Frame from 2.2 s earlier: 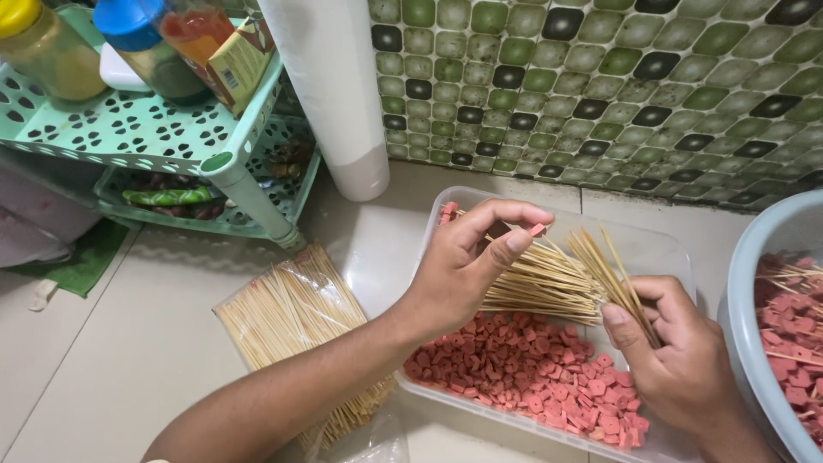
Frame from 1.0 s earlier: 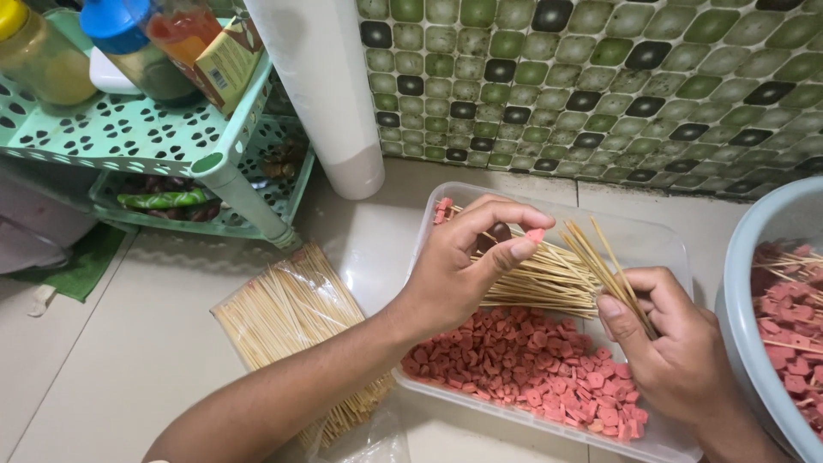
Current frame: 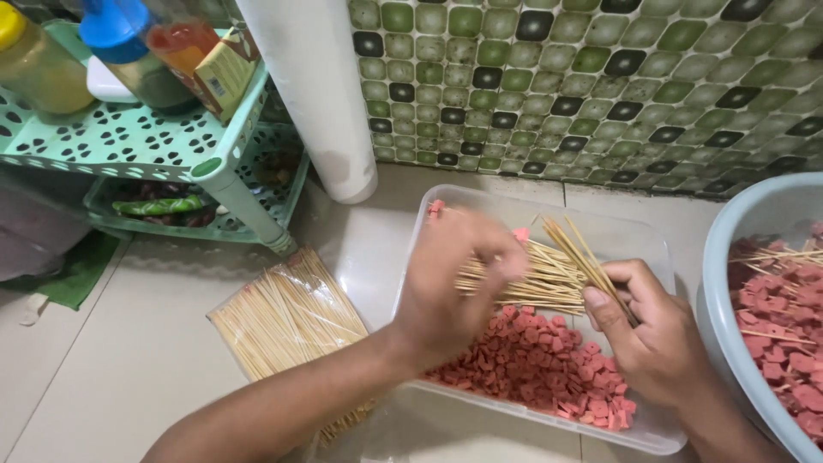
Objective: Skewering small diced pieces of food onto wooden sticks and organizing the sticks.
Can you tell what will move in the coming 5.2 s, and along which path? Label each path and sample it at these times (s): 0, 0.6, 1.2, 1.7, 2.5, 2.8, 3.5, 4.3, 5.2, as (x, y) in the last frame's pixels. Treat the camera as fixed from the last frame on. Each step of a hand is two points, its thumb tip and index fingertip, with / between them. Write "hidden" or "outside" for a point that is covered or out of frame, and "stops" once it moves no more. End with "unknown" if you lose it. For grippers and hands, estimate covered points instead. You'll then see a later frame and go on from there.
bunch of wooden skewers: (592, 269) (556, 264) (497, 210) (494, 220) (491, 220) (497, 207) (540, 288) (538, 290) (548, 276)
small pink sausage slice: (521, 235) (487, 246) hidden hidden hidden hidden hidden hidden hidden
left hand: (521, 259)/(518, 262) (558, 397)/(551, 391) (555, 403)/(553, 396) (556, 404)/(550, 395) (561, 407)/(547, 404) (560, 409)/(550, 407) (533, 356)/(542, 353) (533, 369)/(557, 356) (560, 367)/(577, 351)
right hand: (592, 299)/(590, 283) (575, 294)/(566, 277) (515, 231)/(522, 240) (511, 237)/(510, 248) (509, 233)/(510, 233) (520, 228)/(516, 224) (567, 311)/(567, 308) (577, 320)/(572, 307) (580, 304)/(582, 307)

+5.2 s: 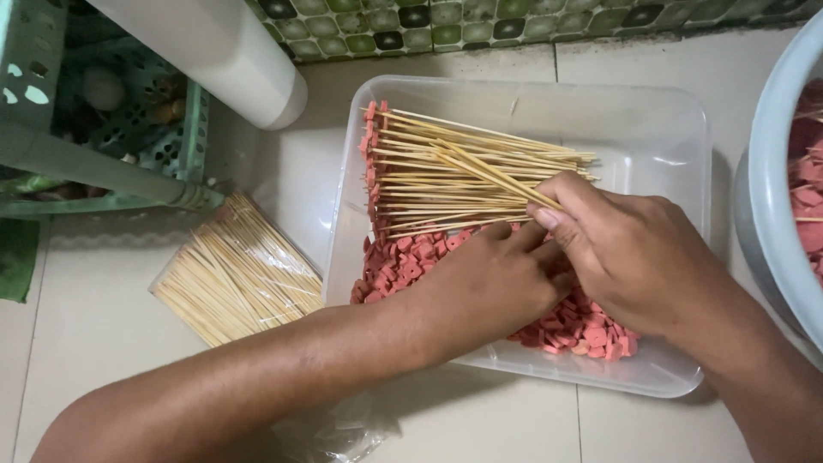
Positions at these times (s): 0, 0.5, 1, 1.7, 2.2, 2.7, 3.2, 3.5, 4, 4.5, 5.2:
bunch of wooden skewers: (508, 184) (514, 181) (538, 160) (577, 152) (578, 162) (575, 167) (572, 168) (571, 171) (576, 168) stops
small pink sausage slice: hidden hidden (560, 322) (416, 122) (415, 121) (419, 116) (431, 122) (434, 124) (436, 127) (449, 132) (452, 138)
left hand: (534, 290)/(555, 269) (538, 289)/(566, 262) (544, 332)/(569, 317) (406, 153)/(427, 98) (403, 149)/(429, 102) (402, 145)/(432, 97) (408, 148)/(446, 102) (411, 147)/(446, 108) (415, 152)/(450, 112) (422, 155)/(457, 123) (422, 159)/(465, 132)
right hand: (550, 215)/(554, 218) (552, 215)/(554, 215) (565, 202)/(555, 190) (581, 204)/(579, 167) (577, 210)/(582, 176) (579, 214)/(579, 177) (575, 212)/(577, 177) (575, 213)/(576, 177) (578, 211)/(581, 180) (580, 210)/(584, 178) (579, 218)/(574, 184)

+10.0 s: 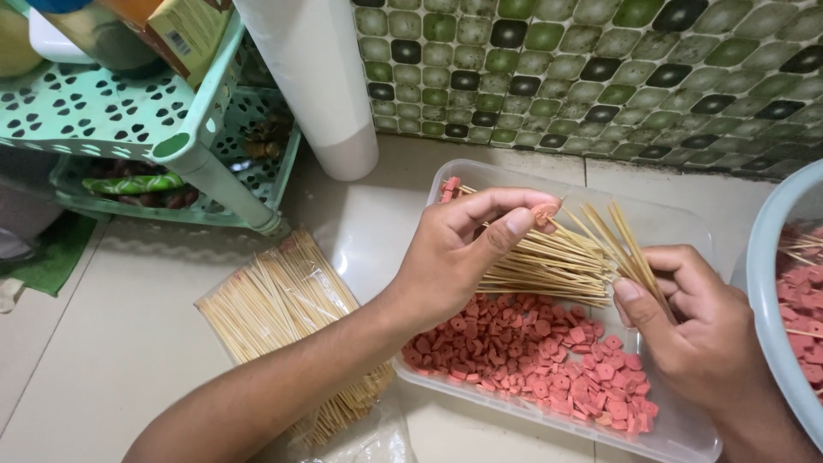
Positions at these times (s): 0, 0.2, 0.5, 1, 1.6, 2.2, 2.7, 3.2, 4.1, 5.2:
left hand: (529, 224)/(549, 203) (527, 223)/(548, 202) (526, 223)/(545, 201) (528, 225)/(547, 205) (526, 222)/(545, 198) (525, 224)/(550, 203) (527, 222)/(549, 203) (531, 227)/(545, 200) (531, 227)/(544, 197) (537, 249)/(546, 212)

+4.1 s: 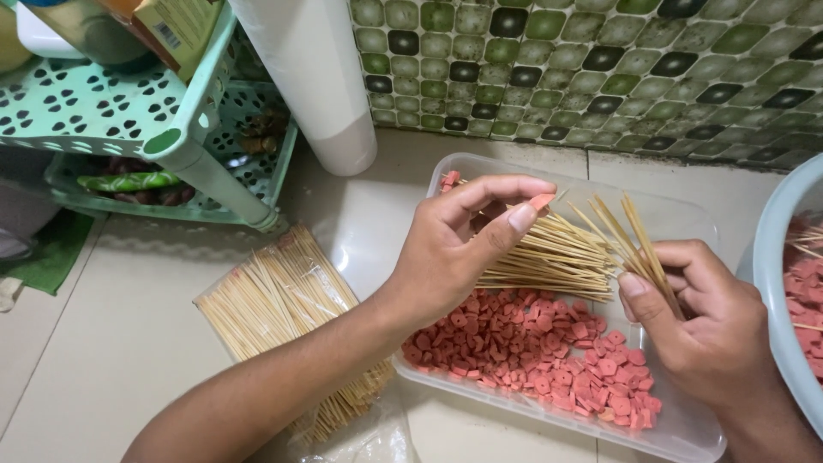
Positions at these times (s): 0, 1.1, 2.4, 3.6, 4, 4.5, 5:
bunch of wooden skewers: (638, 255) (637, 261) (536, 207) (549, 164) (577, 248) (559, 271) (558, 270)
small pink sausage slice: (541, 202) (545, 220) hidden hidden hidden hidden hidden
left hand: (530, 222)/(544, 191) (536, 245)/(546, 207) (562, 405)/(544, 394) (561, 388)/(545, 378) (524, 331)/(544, 331) (508, 340)/(557, 311) (512, 337)/(527, 324)
right hand: (631, 288)/(634, 265) (632, 293)/(637, 267) (569, 243)/(556, 228) (573, 208)/(560, 188) (606, 285)/(580, 250) (592, 309)/(581, 274) (591, 307)/(581, 272)

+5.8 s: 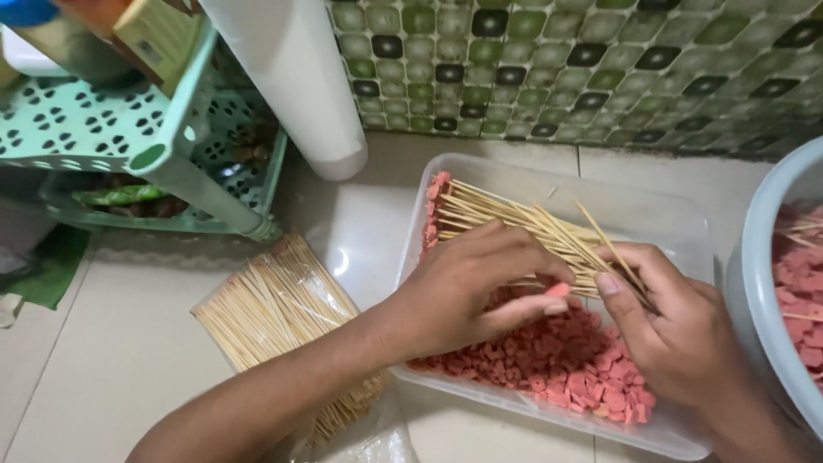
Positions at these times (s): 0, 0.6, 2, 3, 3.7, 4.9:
bunch of wooden skewers: (602, 261) (613, 259) (614, 258) (615, 261) (618, 261) (535, 243)
small pink sausage slice: (558, 291) (503, 190) (517, 206) (518, 214) (519, 215) (460, 244)
left hand: (556, 309)/(562, 281) (494, 206)/(512, 177) (511, 226)/(517, 199) (506, 217)/(513, 208) (510, 224)/(515, 201) (549, 378)/(537, 364)
right hand: (607, 288)/(600, 255) (610, 292)/(618, 265) (615, 289)/(619, 264) (612, 293)/(618, 266) (612, 290)/(615, 265) (572, 280)/(560, 258)

